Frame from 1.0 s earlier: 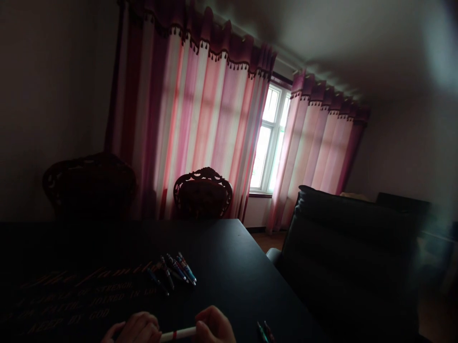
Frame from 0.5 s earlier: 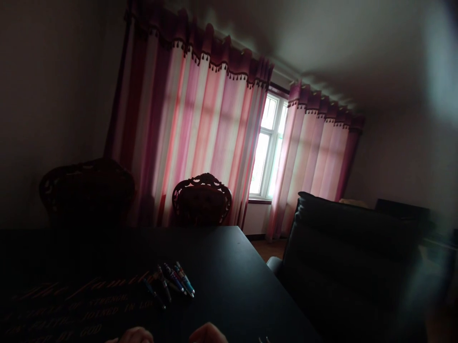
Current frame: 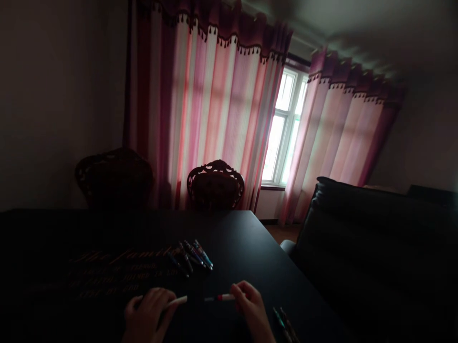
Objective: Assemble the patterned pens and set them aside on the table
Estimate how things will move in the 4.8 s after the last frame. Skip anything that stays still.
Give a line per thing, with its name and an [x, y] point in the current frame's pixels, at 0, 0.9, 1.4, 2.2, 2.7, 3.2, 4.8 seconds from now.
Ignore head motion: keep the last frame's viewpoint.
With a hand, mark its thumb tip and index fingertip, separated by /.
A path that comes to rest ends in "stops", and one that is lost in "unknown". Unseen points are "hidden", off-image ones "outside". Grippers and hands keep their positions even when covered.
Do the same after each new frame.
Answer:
white pen with red trim: [175, 302] [170, 303] [169, 302] [168, 300] [169, 311] [179, 310] [151, 308]
white pen front barrel with red collar: [227, 297] [220, 303] [222, 303] [219, 305] [218, 306] [214, 310] [210, 299]
thin dark ink refill: [210, 299] [207, 308] [205, 314] [202, 317] [201, 317] [194, 322] [189, 317]
left hand: [175, 304]/[173, 296] outside/[215, 323] [183, 329]/[188, 326] [166, 302]/[171, 302] [168, 311]/[171, 309] [178, 314]/[186, 304] [179, 327]/[183, 327]
right hand: [231, 283]/[232, 297] [221, 298]/[220, 301] [224, 294]/[224, 298] [217, 305]/[218, 303] [217, 303]/[218, 304] [213, 312]/[213, 308] [219, 313]/[211, 306]

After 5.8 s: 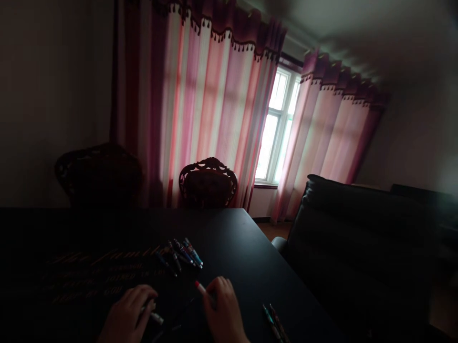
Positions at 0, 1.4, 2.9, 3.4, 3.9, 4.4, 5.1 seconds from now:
white pen with red trim: [155, 316] [166, 314] hidden [155, 321] [158, 316] hidden hidden
white pen front barrel with red collar: [203, 291] hidden [200, 318] stops
left hand: [153, 302]/[158, 296] [169, 310]/[154, 331] unknown
right hand: [210, 295]/[208, 296] [194, 308]/[189, 304] [187, 315]/[186, 316] [192, 310]/[190, 293] [195, 311]/[190, 306] [200, 298]/[197, 300] [189, 320]/[184, 325]

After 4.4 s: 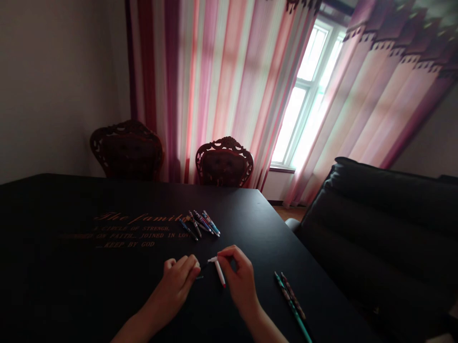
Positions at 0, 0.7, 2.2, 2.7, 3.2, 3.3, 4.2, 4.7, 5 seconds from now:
white pen front barrel with red collar: [220, 272] [220, 272] [220, 272] [220, 272] [220, 272] [220, 272] [220, 272] [217, 268] [237, 243]
thin dark ink refill: [204, 267] [204, 267] [210, 269] [213, 263] [199, 248] [204, 250] [217, 261] [203, 247] [206, 249]
left hand: [201, 268]/[200, 277] [191, 253]/[194, 261] [207, 275]/[206, 282] [206, 276]/[207, 275] [196, 259]/[199, 266] [199, 261]/[202, 270] [208, 272]/[209, 287] [195, 259]/[197, 268] [196, 262]/[197, 270]
right hand: [220, 258]/[218, 259] [211, 273]/[206, 276] [221, 253]/[219, 263] [210, 264]/[211, 258] [204, 276]/[199, 278] [216, 261]/[212, 260] [230, 248]/[227, 247] [221, 273]/[223, 270] [240, 242]/[238, 242]

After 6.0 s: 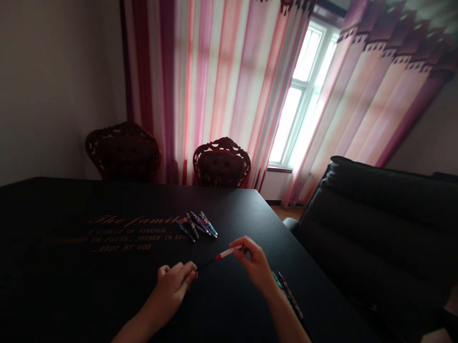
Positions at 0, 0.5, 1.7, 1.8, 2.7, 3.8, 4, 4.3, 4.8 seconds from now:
white pen with red trim: hidden hidden [197, 276] [196, 274] [202, 254] [194, 266] [195, 260] [193, 264] [227, 246]
white pen front barrel with red collar: [229, 252] [216, 267] [209, 273] [208, 271] [220, 255] [211, 266] [212, 264] [211, 266] [242, 252]
thin dark ink refill: [207, 264] [200, 273] hidden hidden hidden hidden hidden hidden hidden
left hand: [196, 273]/[198, 280] [199, 276]/[202, 279] [199, 278]/[201, 283] [200, 278]/[201, 284] [182, 250]/[190, 256] [184, 254]/[186, 261] [176, 247]/[189, 248] [181, 254]/[188, 251] [178, 247]/[188, 244]
right hand: [236, 249]/[231, 248] [223, 266]/[219, 263] [213, 266]/[216, 278] [212, 268]/[215, 277] [224, 252]/[224, 257] [215, 265]/[218, 266] [215, 265]/[218, 265] [214, 267]/[218, 266] [246, 252]/[247, 254]

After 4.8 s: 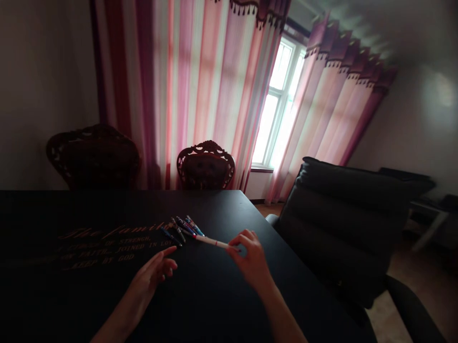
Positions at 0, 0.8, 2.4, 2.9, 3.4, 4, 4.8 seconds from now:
white pen with red trim: [213, 242] [276, 282] hidden hidden [266, 272] stops
white pen front barrel with red collar: [226, 246] [282, 293] hidden hidden [267, 277] stops
blue patterned pen barrel: hidden hidden hidden hidden [184, 267] [178, 265] [176, 270]
blue pen grip section with silver tip: hidden hidden hidden hidden [200, 262] [211, 252] [209, 259]
left hand: [165, 251]/[175, 248] [172, 257]/[174, 255] unknown
right hand: [231, 248]/[232, 250] [285, 289]/[284, 291] unknown

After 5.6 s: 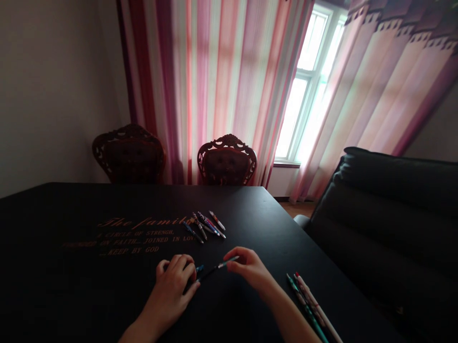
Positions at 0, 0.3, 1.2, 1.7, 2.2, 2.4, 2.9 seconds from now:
blue patterned pen barrel: [198, 271] [196, 272] [176, 283] stops
blue pen grip section with silver tip: [228, 262] [227, 262] [215, 287] [214, 288] [219, 272] [217, 281] [215, 289]
left hand: [195, 282]/[196, 281] [199, 279]/[202, 273] [220, 309]/[218, 281] [217, 311]/[216, 285] [215, 296]/[212, 290] [218, 300]/[216, 278] [216, 310]/[214, 283]
right hand: [226, 265]/[225, 261] [224, 268]/[224, 262] [213, 288]/[214, 287] [211, 294]/[209, 292] [219, 270]/[214, 276] [215, 278]/[214, 286] [214, 274]/[213, 286]

